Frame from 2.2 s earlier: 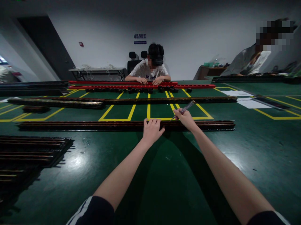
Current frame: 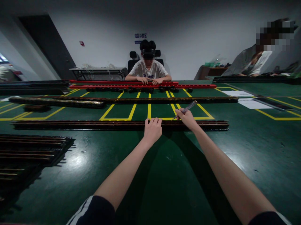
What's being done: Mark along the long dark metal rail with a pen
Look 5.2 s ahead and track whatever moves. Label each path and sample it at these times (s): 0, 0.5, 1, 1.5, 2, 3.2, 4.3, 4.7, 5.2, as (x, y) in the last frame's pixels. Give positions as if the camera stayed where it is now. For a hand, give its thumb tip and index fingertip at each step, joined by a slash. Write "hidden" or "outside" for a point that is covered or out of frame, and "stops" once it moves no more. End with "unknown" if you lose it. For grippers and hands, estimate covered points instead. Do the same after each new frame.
long dark metal rail: (120, 126) (121, 125) (118, 125) (117, 125) (117, 125) (117, 125) (116, 125) (114, 125) (111, 125)

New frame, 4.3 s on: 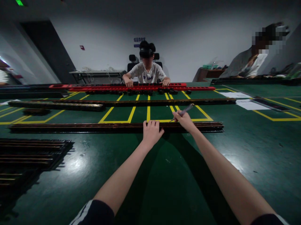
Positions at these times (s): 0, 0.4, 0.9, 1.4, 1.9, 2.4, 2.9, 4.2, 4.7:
long dark metal rail: (115, 128) (113, 128) (111, 128) (110, 128) stops
left hand: (162, 127)/(160, 123) (160, 127)/(161, 122) (159, 126)/(161, 122) (158, 126)/(160, 122) (157, 126)/(160, 122) (156, 126)/(161, 122) (163, 128)/(160, 122) stops

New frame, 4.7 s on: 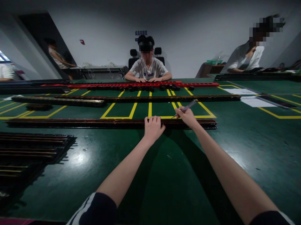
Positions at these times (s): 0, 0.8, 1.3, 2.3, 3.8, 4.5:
long dark metal rail: (110, 123) (106, 123) (105, 123) (105, 123) (103, 123) (102, 123)

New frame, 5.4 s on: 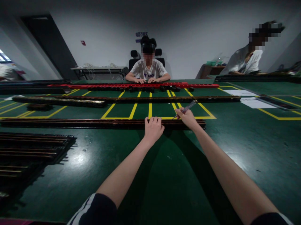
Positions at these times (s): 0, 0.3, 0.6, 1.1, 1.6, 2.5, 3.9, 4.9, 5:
long dark metal rail: (100, 124) (99, 124) (98, 124) (97, 124) (96, 124) (95, 124) (92, 124) stops

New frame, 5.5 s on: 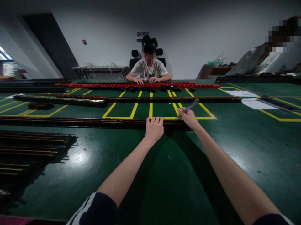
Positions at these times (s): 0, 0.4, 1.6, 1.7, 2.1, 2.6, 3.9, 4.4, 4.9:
long dark metal rail: (89, 122) (88, 123) (88, 123) (88, 123) (87, 123) (85, 123) stops

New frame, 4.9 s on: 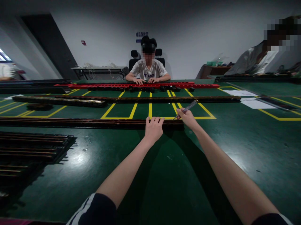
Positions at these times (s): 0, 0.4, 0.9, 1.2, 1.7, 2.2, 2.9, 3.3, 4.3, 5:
long dark metal rail: (82, 124) (81, 123) (81, 123) (81, 124) (80, 124) (80, 123) (81, 123) (81, 124) (79, 124) (76, 123)
gray pen: (187, 108) (186, 108) (190, 109) (192, 109) (193, 109) (193, 109) (195, 108) (194, 108) (197, 110) (204, 114)
right hand: (175, 109)/(177, 115) (174, 109)/(176, 115) (178, 108)/(180, 115) (179, 108)/(182, 115) (181, 109)/(184, 115) (182, 108)/(185, 115) (183, 106)/(184, 115) (184, 106)/(184, 115) (188, 106)/(187, 115) (191, 110)/(192, 116)

